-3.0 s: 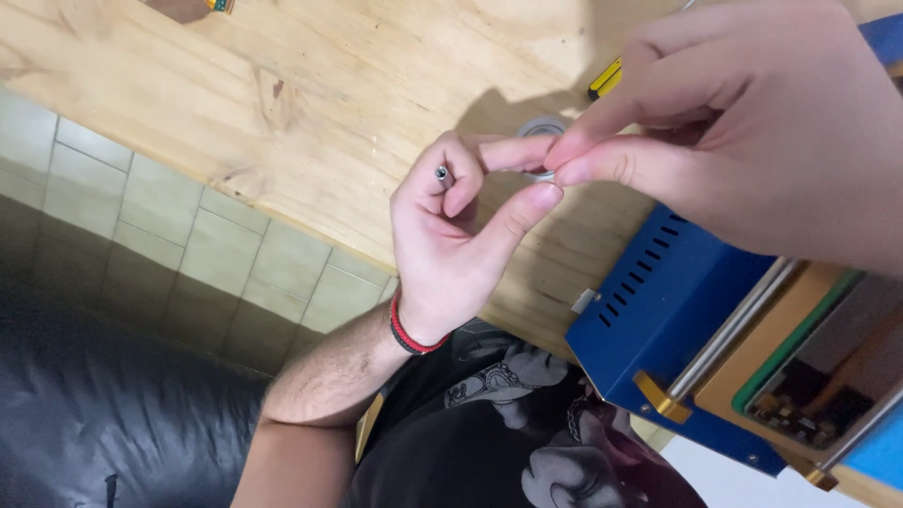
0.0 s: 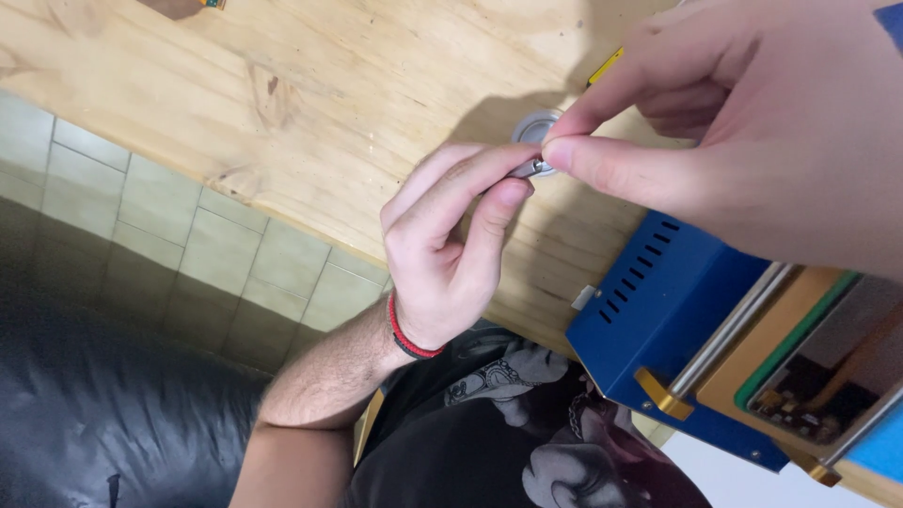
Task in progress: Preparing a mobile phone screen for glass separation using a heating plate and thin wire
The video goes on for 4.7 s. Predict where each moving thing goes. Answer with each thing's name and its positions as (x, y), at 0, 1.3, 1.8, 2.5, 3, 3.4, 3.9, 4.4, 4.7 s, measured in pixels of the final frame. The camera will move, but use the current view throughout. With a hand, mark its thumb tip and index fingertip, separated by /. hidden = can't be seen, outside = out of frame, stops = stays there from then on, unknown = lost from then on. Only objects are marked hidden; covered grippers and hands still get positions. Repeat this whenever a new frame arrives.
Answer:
small silver metal wire handle: (522, 171) (525, 173) (519, 168) (534, 165) (555, 176) (558, 180) (566, 183) (563, 179) (563, 188)
left hand: (516, 180)/(529, 154) (513, 185)/(537, 160) (503, 181)/(537, 161) (519, 178)/(543, 158) (540, 191)/(561, 171) (546, 195)/(562, 165) (547, 185)/(554, 173) (558, 184)/(548, 165) (557, 187)/(558, 172)

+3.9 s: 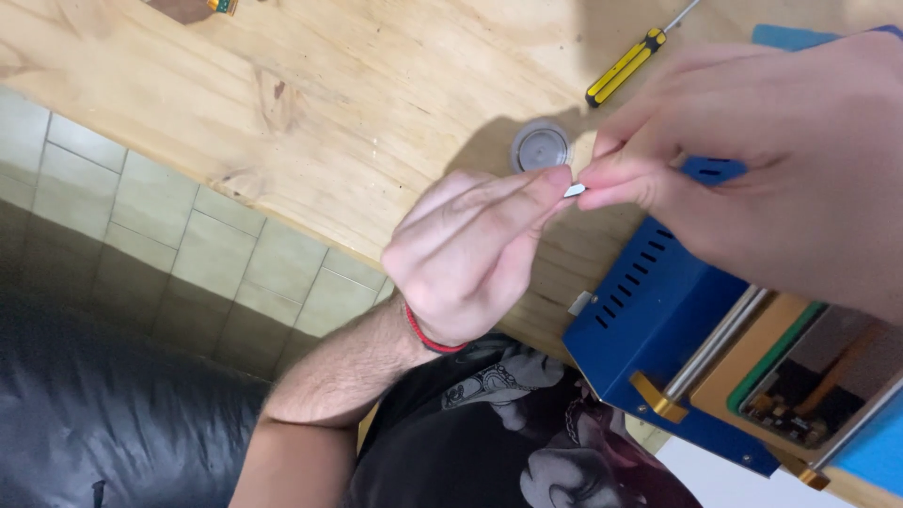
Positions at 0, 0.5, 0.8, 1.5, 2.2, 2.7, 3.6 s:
small silver metal wire handle: (570, 190) (567, 186) (566, 196) (562, 184) (563, 166) (554, 165) (579, 148)
left hand: (551, 192)/(558, 181) (562, 192)/(553, 173) (560, 194)/(563, 180) (563, 193)/(556, 168) (558, 178)/(557, 160) (566, 172)/(564, 147) (554, 154)/(577, 153)
right hand: (568, 160)/(594, 187) (586, 154)/(573, 157) (576, 188)/(599, 186) (577, 164)/(579, 166) (579, 139)/(598, 148) (587, 125)/(602, 143) (598, 121)/(610, 133)

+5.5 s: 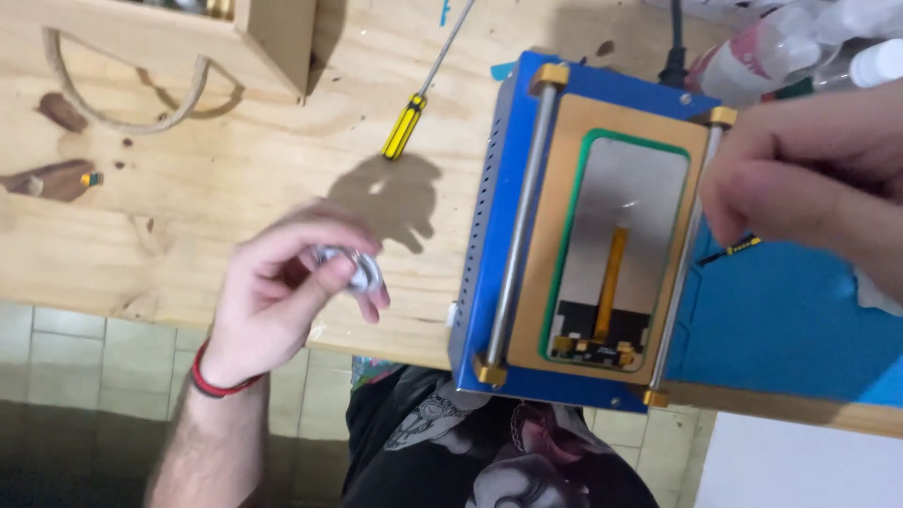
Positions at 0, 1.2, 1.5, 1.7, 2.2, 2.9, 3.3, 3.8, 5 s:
round spool of thin cutting wire: (348, 268) (403, 168) (415, 160) (415, 160) (415, 165) (417, 171) (415, 184) (422, 172) (407, 197)
left hand: (350, 262)/(373, 250) (480, 174)/(455, 151) (483, 157)/(465, 153) (479, 157)/(462, 157) (482, 159)/(462, 161) (462, 153)/(459, 164) (462, 157)/(456, 166) (474, 146)/(465, 156) (464, 183)/(447, 191)
right hand: (721, 186)/(724, 248) (865, 263)/(838, 296) (831, 288)/(826, 333) (808, 306)/(821, 354) (814, 291)/(810, 342) (791, 275)/(777, 299) (803, 247)/(781, 266) (801, 261)/(789, 292) (772, 270)/(776, 310)

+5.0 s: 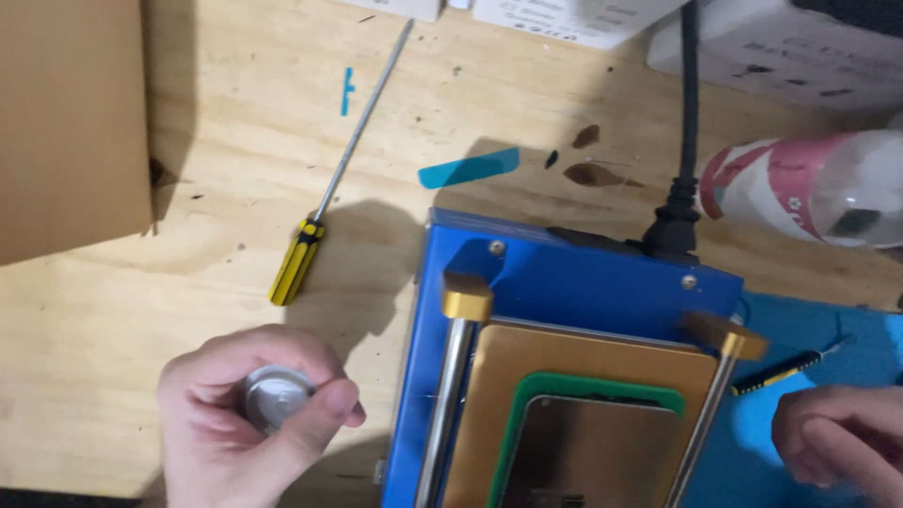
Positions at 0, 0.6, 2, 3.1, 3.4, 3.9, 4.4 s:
round spool of thin cutting wire: (279, 399) (277, 445) (263, 475) (292, 500) (293, 492) (307, 472) outside
left hand: (357, 388)/(335, 395) (366, 426)/(336, 441) (330, 472)/(324, 472) (303, 458)/(307, 483) (304, 448)/(308, 472) (338, 441)/(342, 446) (389, 497)/outside
right hand: (792, 418)/(790, 462) (805, 402)/(802, 453) (803, 429)/(775, 464) outside outside (722, 479)/outside (785, 476)/(755, 492)

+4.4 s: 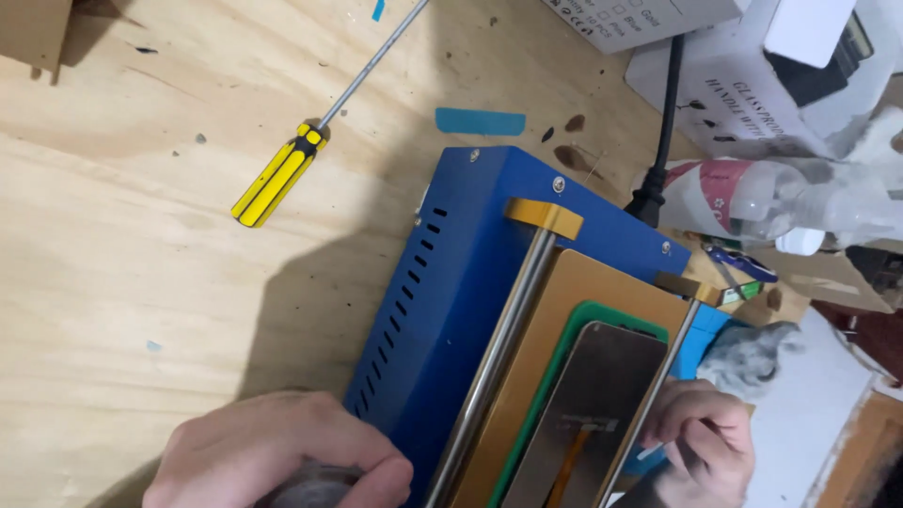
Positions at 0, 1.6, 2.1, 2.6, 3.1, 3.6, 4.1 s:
small silver metal wire handle: hidden hidden hidden hidden (652, 427) (641, 454) (626, 471)
round spool of thin cutting wire: (319, 488) hidden hidden hidden (189, 437) (256, 404) (267, 373)
right hand: (688, 416)/(659, 434) (684, 400)/(659, 415) (670, 393)/(660, 410) (644, 396)/(646, 402) (668, 389)/(632, 422) (642, 414)/(613, 450) (631, 434)/(601, 465)

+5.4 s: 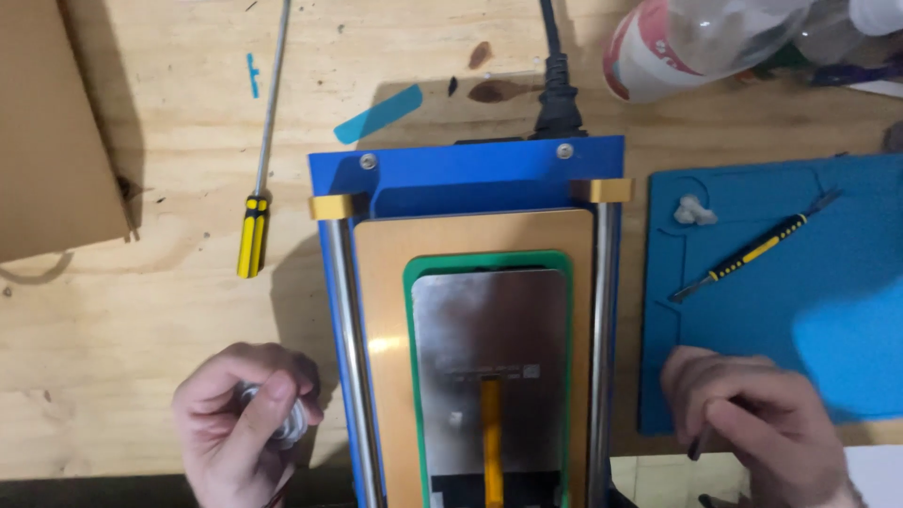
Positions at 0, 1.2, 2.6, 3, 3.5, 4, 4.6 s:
small silver metal wire handle: (697, 443) (703, 421) (681, 421) (657, 438) (657, 455) (659, 470) (663, 447)
round spool of thin cutting wire: (271, 416) (272, 452) (273, 473) (274, 476) (281, 461) (288, 453) (291, 472)
left hand: (284, 381)/(295, 394) (292, 418)/(304, 437) (290, 436)/(305, 452) (284, 448)/(299, 458) (284, 429)/(304, 438) (293, 424)/(309, 432) (303, 436)/(320, 454)
right hand: (705, 397)/(685, 433) (713, 376)/(691, 410) (687, 370)/(671, 410) (663, 393)/(652, 429) (662, 412)/(650, 447) (664, 426)/(655, 465) (676, 399)/(660, 435)

